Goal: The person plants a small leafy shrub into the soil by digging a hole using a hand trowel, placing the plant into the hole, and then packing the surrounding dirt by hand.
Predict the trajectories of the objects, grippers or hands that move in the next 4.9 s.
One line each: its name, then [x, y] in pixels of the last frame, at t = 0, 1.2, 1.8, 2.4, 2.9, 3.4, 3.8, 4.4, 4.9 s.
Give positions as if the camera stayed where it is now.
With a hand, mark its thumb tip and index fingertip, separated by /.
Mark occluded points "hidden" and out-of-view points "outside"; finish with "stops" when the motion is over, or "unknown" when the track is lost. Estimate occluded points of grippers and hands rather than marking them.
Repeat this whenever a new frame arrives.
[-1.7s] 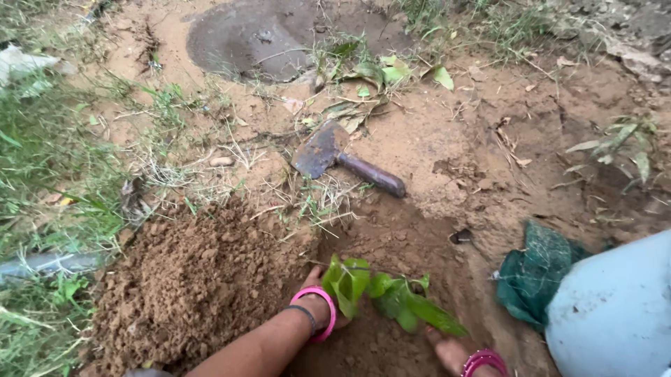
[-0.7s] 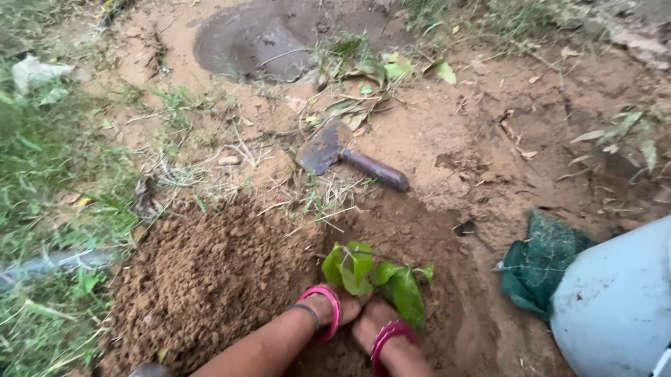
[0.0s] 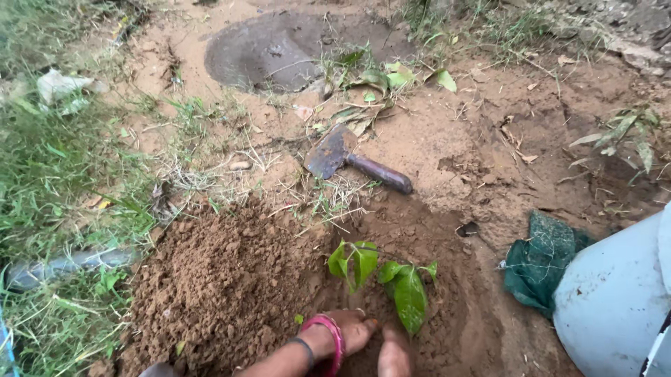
hand trowel with dark handle: [351, 159] [351, 159] [351, 159] [351, 159] [351, 159] [351, 159] [341, 156] [349, 133] [425, 181]
left hand: [371, 320]/[359, 316] [344, 323]/[342, 312] [372, 362]/[367, 345] [304, 284]/[291, 287] [282, 205]/[262, 176] [313, 240]/[291, 196] [312, 239]/[292, 198] [316, 237]/[295, 196] [319, 238]/[299, 200]
right hand: [381, 324]/[381, 319] [355, 323]/[361, 307] [407, 345]/[422, 318] [259, 305]/[257, 289] [324, 240]/[319, 226] [438, 96]/[431, 87] [381, 188]/[395, 170] [376, 105]/[387, 98] [469, 117]/[459, 122]

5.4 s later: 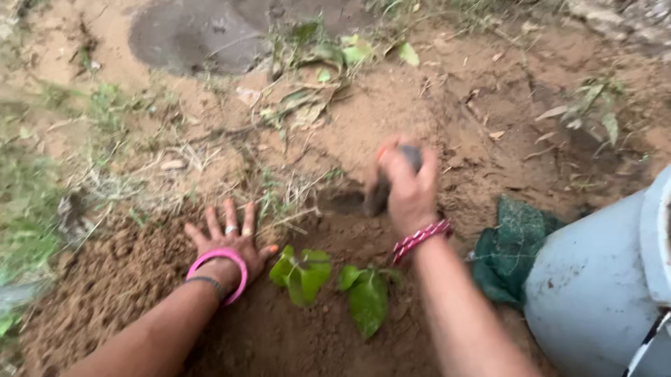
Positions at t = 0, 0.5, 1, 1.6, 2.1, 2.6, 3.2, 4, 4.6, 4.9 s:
hand trowel with dark handle: [375, 191] [370, 195] [379, 190] [345, 211] [328, 205] [321, 194] [360, 193] [318, 198] [291, 237] [324, 204]
right hand: [393, 164]/[387, 170] [386, 165]/[380, 168] [397, 148]/[388, 157] [347, 181]/[344, 190] [317, 198]/[316, 207] [309, 211]/[310, 212] [345, 183]/[348, 191] [310, 206]/[314, 214] [277, 247]/[286, 254] [317, 178]/[316, 188]

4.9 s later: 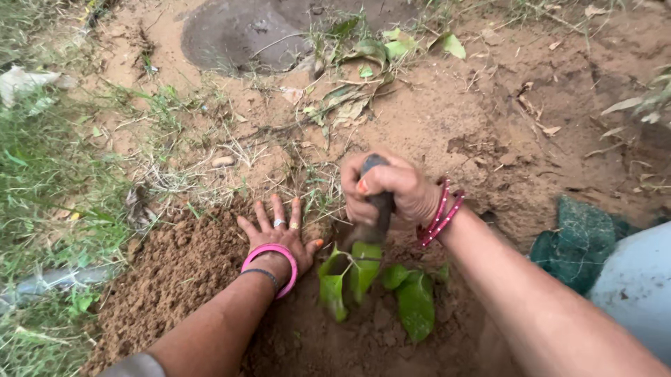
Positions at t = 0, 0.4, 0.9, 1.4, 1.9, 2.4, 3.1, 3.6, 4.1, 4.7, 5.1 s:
hand trowel with dark handle: [377, 215] [367, 236] [383, 212] [399, 204] [437, 193] [464, 195] [402, 194] [389, 206] [372, 211] [360, 226] [440, 210]
right hand: [372, 189]/[369, 198] [349, 218]/[352, 224] [373, 179]/[367, 183] [396, 166]/[392, 177] [463, 148]/[454, 152] [499, 164]/[485, 171] [388, 173]/[383, 180] [384, 175]/[381, 183] [373, 188]/[367, 198] [345, 215]/[342, 222] [461, 171]/[455, 181]

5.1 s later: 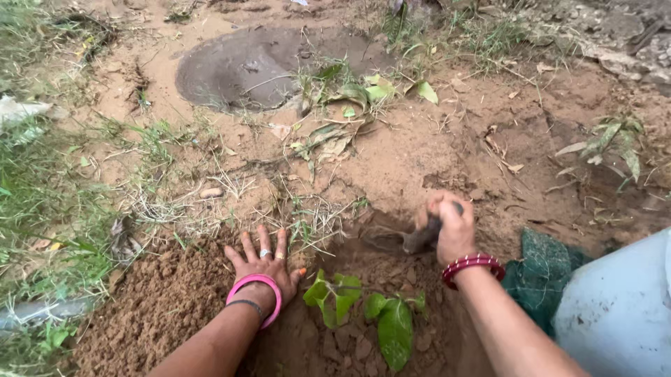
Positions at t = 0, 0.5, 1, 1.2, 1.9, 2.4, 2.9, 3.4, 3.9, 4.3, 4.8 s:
hand trowel with dark handle: [417, 239] [422, 230] [419, 222] [399, 230] [440, 256] [475, 290] [469, 278] [480, 286] [492, 250] [480, 275] [460, 289]
left hand: [299, 268]/[281, 227] [297, 271]/[280, 229] [298, 272]/[281, 231] [299, 272]/[281, 230] [300, 269]/[281, 228] [299, 277]/[281, 236] [315, 297]/[323, 254] [318, 329]/[326, 297] [309, 330]/[317, 304] [309, 327]/[323, 296] [308, 322]/[319, 294]
right hand: [435, 203]/[430, 212] [430, 190]/[423, 197] [442, 179]/[436, 181] [405, 202]/[401, 200] [445, 234]/[452, 236] [464, 278]/[477, 277] [462, 261]/[478, 260] [478, 264]/[502, 271] [473, 237]/[491, 228] [493, 241]/[505, 244] [439, 302]/[474, 279]

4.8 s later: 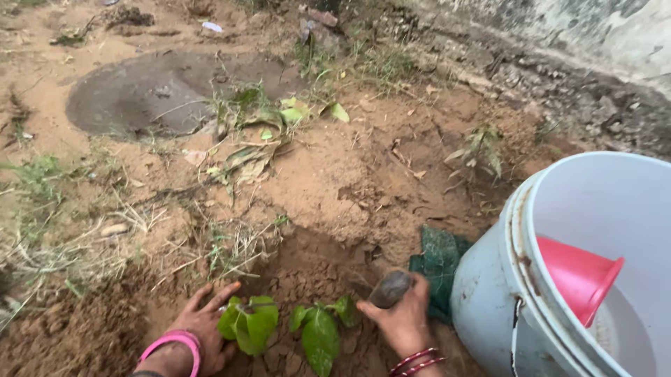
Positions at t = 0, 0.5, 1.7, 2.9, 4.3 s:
hand trowel with dark handle: [380, 291] [391, 292] hidden [367, 226] [392, 274]
dark green plastic bag: [438, 268] [454, 254] [143, 82] hidden hidden
left hand: [235, 349]/[247, 320] [236, 344]/[246, 320] [233, 327]/[241, 264] [229, 331]/[238, 273] [232, 328]/[238, 270]
right hand: [361, 306]/[387, 279] [431, 271]/[427, 270] [132, 55]/[102, 29] [371, 234]/[376, 216] [397, 256]/[409, 250]

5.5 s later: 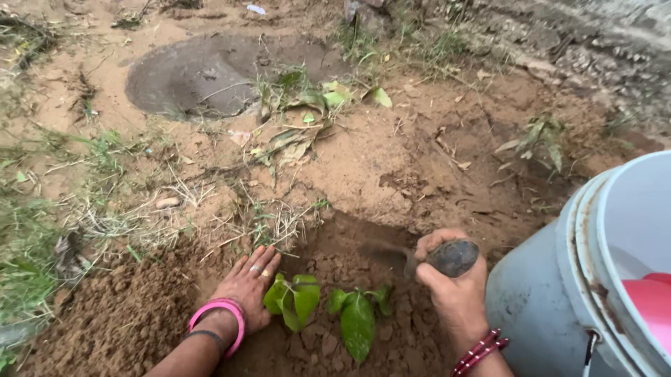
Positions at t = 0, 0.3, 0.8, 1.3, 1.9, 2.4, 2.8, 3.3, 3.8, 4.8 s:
hand trowel with dark handle: [419, 260] [423, 243] [403, 237] [398, 221] [343, 224] [343, 224] [343, 224] [343, 224] [343, 224] [340, 230]
left hand: [262, 310]/[276, 254] [264, 316]/[277, 256] [267, 319]/[279, 259] [267, 312]/[277, 255] [274, 314]/[277, 254] [273, 308]/[280, 253] [272, 310]/[279, 253] [284, 299]/[277, 252] [273, 310]/[272, 263] [287, 297]/[278, 253]
right hand: [419, 270]/[429, 250] [440, 229]/[456, 202] [401, 230]/[406, 212] [401, 225]/[405, 205] [374, 247]/[373, 233] [402, 256]/[403, 256] [410, 248]/[410, 249] [397, 254]/[396, 255] [254, 216]/[254, 187] [352, 203]/[373, 164]

